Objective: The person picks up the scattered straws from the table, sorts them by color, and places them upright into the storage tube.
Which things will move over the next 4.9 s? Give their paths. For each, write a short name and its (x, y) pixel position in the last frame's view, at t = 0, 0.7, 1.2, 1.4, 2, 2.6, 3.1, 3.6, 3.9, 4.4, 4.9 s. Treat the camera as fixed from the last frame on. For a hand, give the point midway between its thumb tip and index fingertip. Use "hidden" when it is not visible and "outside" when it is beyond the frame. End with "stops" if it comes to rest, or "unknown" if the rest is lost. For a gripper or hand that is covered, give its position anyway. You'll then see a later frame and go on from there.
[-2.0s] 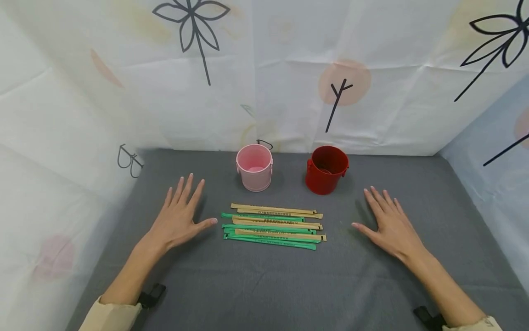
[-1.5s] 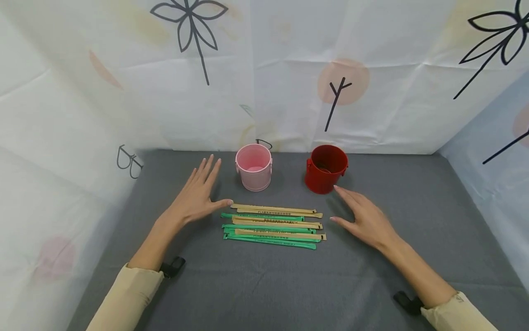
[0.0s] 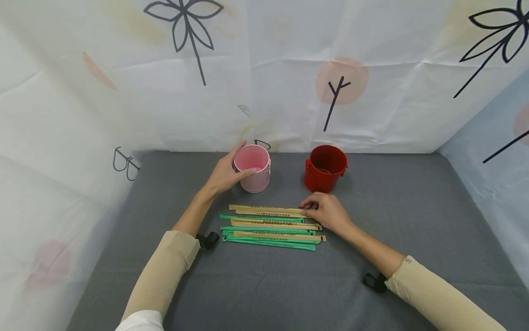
tan paper-wrapped straw: (272, 210) (277, 205) (284, 197) (287, 192) (298, 163) (289, 153) (277, 156) (269, 159) stops
right hand: (300, 212) (305, 206) (311, 193) (317, 186) (333, 157) (318, 145) (300, 145) (283, 148) (283, 150) (299, 166) (310, 191)

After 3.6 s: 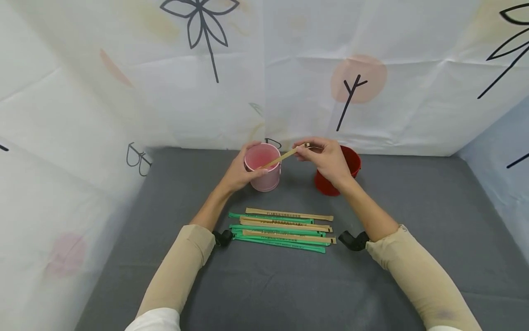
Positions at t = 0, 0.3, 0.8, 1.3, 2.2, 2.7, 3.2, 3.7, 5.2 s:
tan paper-wrapped straw: (289, 214) (289, 214) (289, 214) (289, 214) (289, 214) (292, 213) (296, 209) (304, 203) (308, 154)
right hand: (295, 148) (295, 149) (311, 166) (322, 192) (323, 215) (319, 219) (323, 213) (331, 199) (334, 146)

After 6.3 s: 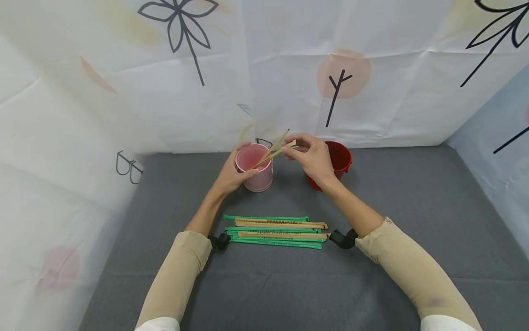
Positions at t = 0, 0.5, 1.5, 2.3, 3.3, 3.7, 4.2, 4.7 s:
tan paper-wrapped straw: (281, 222) (281, 222) (281, 222) (281, 222) (281, 222) (282, 221) (285, 213) (292, 198)
right hand: (283, 146) (287, 150) (313, 190) (322, 211) (315, 223) (314, 223) (320, 217) (325, 199)

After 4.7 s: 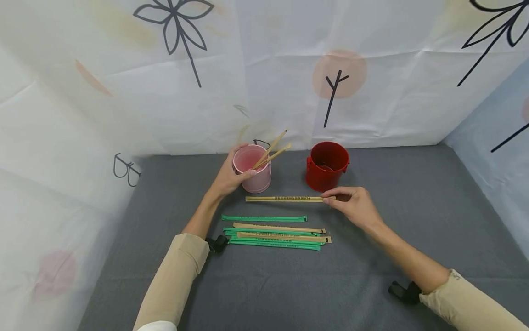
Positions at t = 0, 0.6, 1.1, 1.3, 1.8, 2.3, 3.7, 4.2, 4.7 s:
tan paper-wrapped straw: (290, 199) (297, 178) (307, 164) (305, 156) (287, 157) (275, 158) stops
right hand: (323, 200) (333, 177) (345, 154) (341, 147) (315, 144) (295, 146) (300, 170) (309, 193) (317, 213)

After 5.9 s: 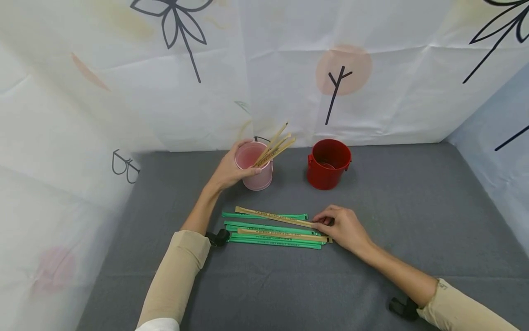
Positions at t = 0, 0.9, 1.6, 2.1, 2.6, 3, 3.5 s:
tan paper-wrapped straw: (279, 218) (290, 209) (299, 169) (296, 148) (283, 153) (274, 155) (273, 155)
right hand: (313, 226) (323, 203) (339, 159) (332, 139) (305, 143) (290, 144) (289, 148)

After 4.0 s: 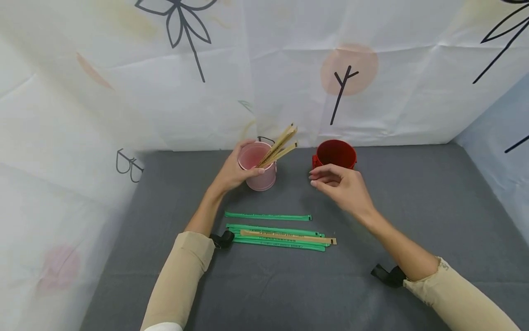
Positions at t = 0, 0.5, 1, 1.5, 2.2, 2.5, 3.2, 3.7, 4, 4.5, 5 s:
tan paper-wrapped straw: (288, 237) (288, 237) (288, 237) (288, 237) (289, 234) (294, 226) (298, 186) (301, 161) (300, 156) (289, 158) (282, 155)

